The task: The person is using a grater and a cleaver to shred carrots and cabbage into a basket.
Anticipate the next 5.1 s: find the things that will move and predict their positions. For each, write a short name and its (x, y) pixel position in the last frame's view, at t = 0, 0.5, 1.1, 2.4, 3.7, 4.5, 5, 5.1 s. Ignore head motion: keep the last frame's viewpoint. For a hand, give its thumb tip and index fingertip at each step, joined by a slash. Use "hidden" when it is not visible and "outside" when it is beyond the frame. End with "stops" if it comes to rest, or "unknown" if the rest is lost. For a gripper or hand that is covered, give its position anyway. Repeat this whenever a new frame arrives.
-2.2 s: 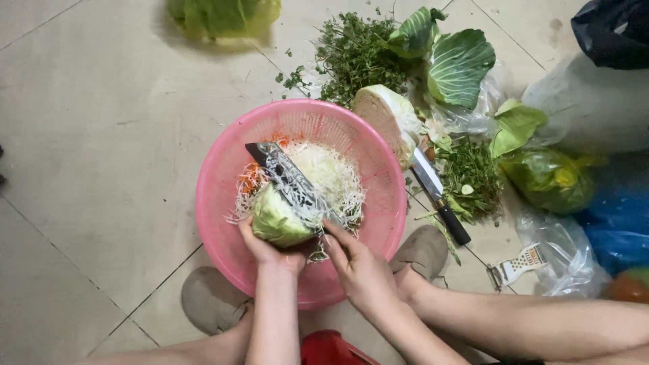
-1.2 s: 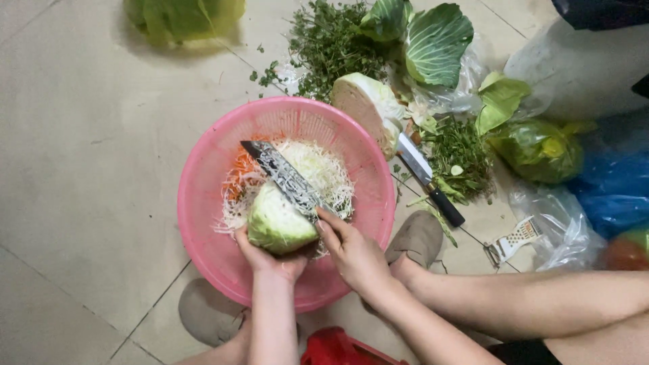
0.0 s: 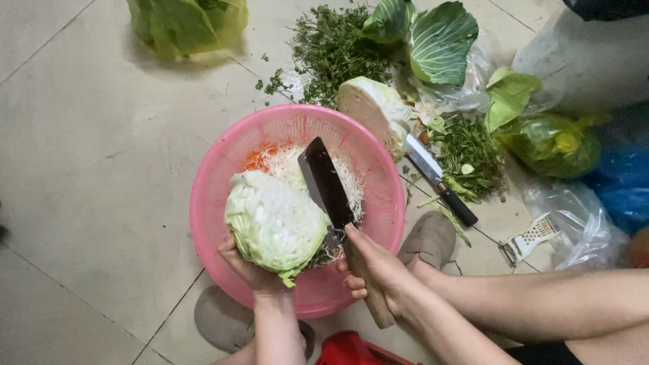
pale green cabbage wedge: (275, 223) (297, 246) (303, 227) (288, 220) (285, 225) (285, 228) (272, 214) (280, 229)
dark cleaver with wooden handle: (334, 198) (339, 186) (368, 156) (301, 201) (283, 206) (270, 206) (282, 250) (280, 214)
left hand: (230, 233)/(252, 194) (231, 210)/(266, 178) (249, 228)/(295, 202) (252, 214)/(283, 196) (246, 219)/(275, 205) (252, 223)/(279, 213) (241, 222)/(266, 209) (251, 221)/(280, 212)
right hand: (349, 228)/(340, 241) (352, 238)/(340, 232) (361, 217)/(359, 198) (352, 254)/(348, 237) (334, 260)/(328, 238) (321, 256)/(319, 237) (332, 285)/(328, 260) (328, 270)/(324, 248)

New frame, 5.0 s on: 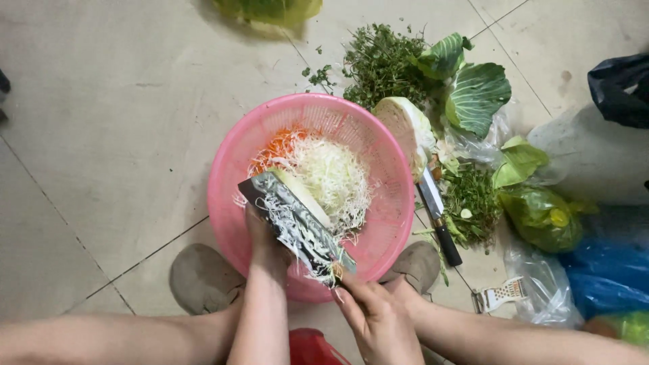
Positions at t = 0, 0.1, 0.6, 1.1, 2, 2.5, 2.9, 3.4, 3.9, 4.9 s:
pale green cabbage wedge: (292, 198) (293, 215) (301, 219) (294, 207) (297, 214) (310, 200) (281, 195) (278, 195) (289, 200) (300, 221)
dark cleaver with wooden handle: (301, 232) (310, 198) (314, 197) (309, 232) (316, 197) (359, 187) (339, 193) (342, 210) (351, 202) (318, 196)
left hand: (260, 196)/(288, 192) (270, 198)/(297, 200) (273, 202)/(300, 203) (261, 205)/(290, 205) (270, 199)/(300, 199) (269, 192)/(305, 185) (272, 195)/(240, 186) (257, 193)/(246, 196) (253, 196)/(282, 191) (274, 202)/(285, 193)
right hand: (342, 280)/(341, 256) (340, 265)/(340, 244) (347, 253)/(346, 241) (349, 287)/(348, 267) (345, 250)/(346, 236) (363, 267)/(372, 234) (363, 267)/(359, 245) (355, 286)/(345, 273) (368, 267)/(359, 261) (353, 269)/(349, 248)

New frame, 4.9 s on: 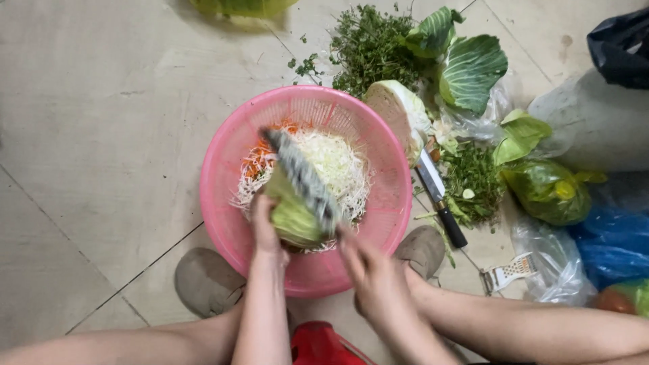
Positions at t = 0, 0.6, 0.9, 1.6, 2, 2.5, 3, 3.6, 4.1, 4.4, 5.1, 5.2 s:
pale green cabbage wedge: (294, 211) (295, 213) (308, 204) (303, 212) (305, 209) (319, 204) (314, 205) (288, 212) (301, 205) (311, 208) (274, 159) (272, 161)
dark cleaver with wooden handle: (307, 185) (318, 203) (322, 175) (316, 185) (319, 183) (335, 172) (330, 179) (310, 216) (322, 193) (322, 183) (369, 173) (345, 187)
left hand: (264, 195)/(277, 185) (275, 198)/(285, 194) (280, 199)/(284, 190) (278, 203)/(281, 199) (280, 201)/(285, 196) (292, 197)/(294, 182) (285, 192)/(292, 183) (267, 196)/(279, 196) (274, 194)/(284, 196) (284, 197)/(290, 192) (295, 172)/(209, 149) (282, 172)/(200, 161)
right hand: (347, 255)/(343, 234) (360, 253)/(355, 234) (349, 230)/(344, 216) (349, 241)/(344, 225) (349, 243)/(346, 227) (359, 224)/(356, 213) (357, 230)/(354, 218) (352, 276)/(347, 257) (353, 240)/(348, 238) (352, 230)/(350, 221) (367, 234)/(375, 209) (357, 248)/(362, 223)

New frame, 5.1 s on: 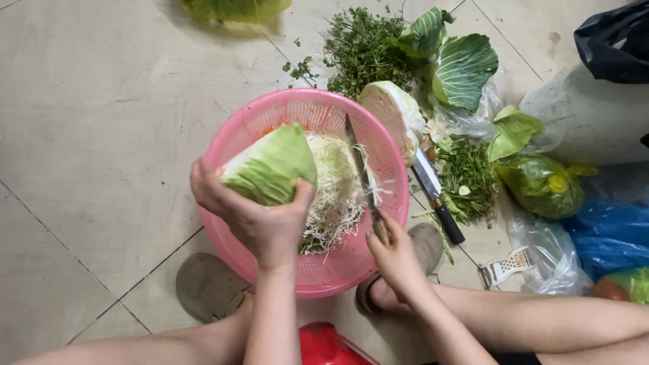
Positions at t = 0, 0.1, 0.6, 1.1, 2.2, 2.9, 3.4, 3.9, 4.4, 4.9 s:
pale green cabbage wedge: (271, 167) (268, 169) (281, 186) (277, 199) (280, 183) (248, 170) (240, 169) (230, 171) (236, 172) (241, 171)
dark cleaver with wooden handle: (364, 177) (341, 192) (346, 180) (309, 196) (343, 204) (325, 227) (334, 212) stops
left hand: (291, 180)/(205, 160) (278, 180)/(196, 172) (221, 190)/(264, 156) (251, 197)/(271, 185) (293, 193)/(242, 170) (230, 184)/(227, 165) (211, 183)/(223, 166) (202, 187)/(216, 169) (207, 186)/(221, 170) (225, 185)/(216, 174)
right hand: (364, 238)/(371, 214) (355, 252)/(359, 227) (358, 263)/(365, 233) (354, 249)/(350, 240) (370, 231)/(360, 255) (361, 269)/(359, 230) (327, 235)/(324, 205) (294, 226)/(286, 204) (282, 234)/(277, 216) (306, 271)/(285, 236)

